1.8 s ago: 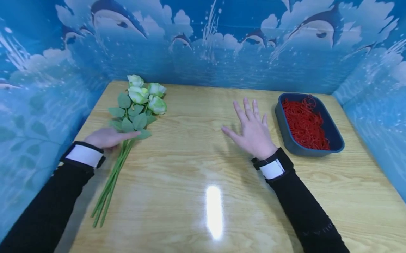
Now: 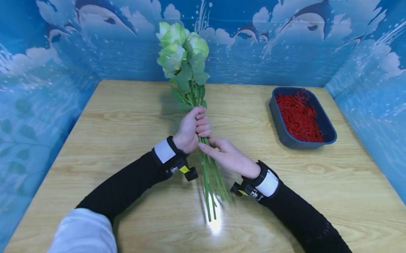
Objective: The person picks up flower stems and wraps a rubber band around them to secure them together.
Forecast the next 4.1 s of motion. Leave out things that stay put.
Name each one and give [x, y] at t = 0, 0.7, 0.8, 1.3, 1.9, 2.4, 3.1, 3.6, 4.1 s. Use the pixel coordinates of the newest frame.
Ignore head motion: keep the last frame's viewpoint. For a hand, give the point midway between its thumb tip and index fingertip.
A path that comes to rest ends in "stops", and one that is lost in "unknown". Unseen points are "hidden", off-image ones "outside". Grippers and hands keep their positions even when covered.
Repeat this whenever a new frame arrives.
bunch of pale green roses: [193, 98] [205, 98] [206, 98] [207, 95] [199, 95] [196, 95] stops
left hand: [199, 114] [214, 112] [214, 112] [217, 108] [210, 106] [205, 105] [204, 107] stops
right hand: [201, 148] [211, 147] [211, 147] [214, 150] [209, 155] [212, 159] [290, 118] [301, 116] [306, 105]

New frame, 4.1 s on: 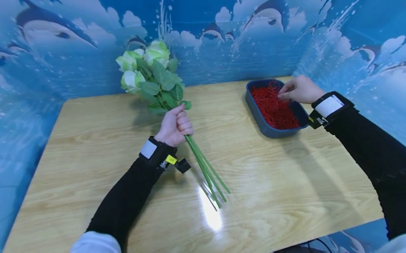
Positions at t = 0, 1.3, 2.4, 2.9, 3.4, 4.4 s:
bunch of pale green roses: [167, 100] [155, 100] [152, 102] [160, 103] [165, 104] [165, 104]
red rubber band: [277, 99] [240, 182] [233, 165] [220, 157] [204, 141] [207, 120]
left hand: [178, 112] [167, 106] [163, 107] [169, 108] [175, 111] [175, 111]
right hand: [277, 96] [239, 175] [235, 163] [220, 149] [202, 133] [209, 99]

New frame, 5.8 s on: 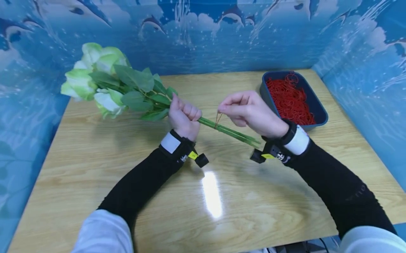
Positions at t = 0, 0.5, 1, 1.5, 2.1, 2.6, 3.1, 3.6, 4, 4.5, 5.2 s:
bunch of pale green roses: [162, 100] [174, 101] [151, 96] [135, 96] [158, 93] [170, 90] [144, 97] [141, 95] [160, 90] [170, 85] [156, 85]
red rubber band: [218, 121] [240, 111] [213, 114] [201, 117] [219, 117] [229, 117] [207, 109] [207, 116] [220, 122] [223, 125] [207, 125]
left hand: [174, 102] [185, 103] [163, 95] [149, 94] [172, 95] [180, 95] [158, 95] [156, 94] [174, 94] [182, 92] [167, 90]
right hand: [218, 110] [270, 71] [232, 114] [201, 136] [242, 96] [265, 86] [217, 122] [203, 132] [231, 111] [252, 103] [242, 137]

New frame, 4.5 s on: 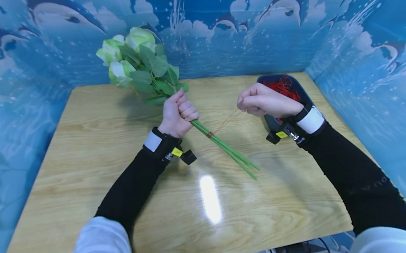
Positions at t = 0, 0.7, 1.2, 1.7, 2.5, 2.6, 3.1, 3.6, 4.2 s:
bunch of pale green roses: [167, 89] [153, 90] [155, 91] [152, 91] [155, 91] [157, 90] [167, 92] [177, 94] [175, 93]
red rubber band: [219, 127] [204, 128] [210, 134] [207, 132] [210, 138] [210, 138] [206, 141] stops
left hand: [178, 97] [164, 95] [165, 96] [162, 95] [165, 96] [166, 96] [176, 100] [186, 104] [184, 103]
right hand: [247, 105] [239, 138] [244, 154] [251, 161] [256, 153] [254, 152] [226, 139] [210, 129] [212, 146]

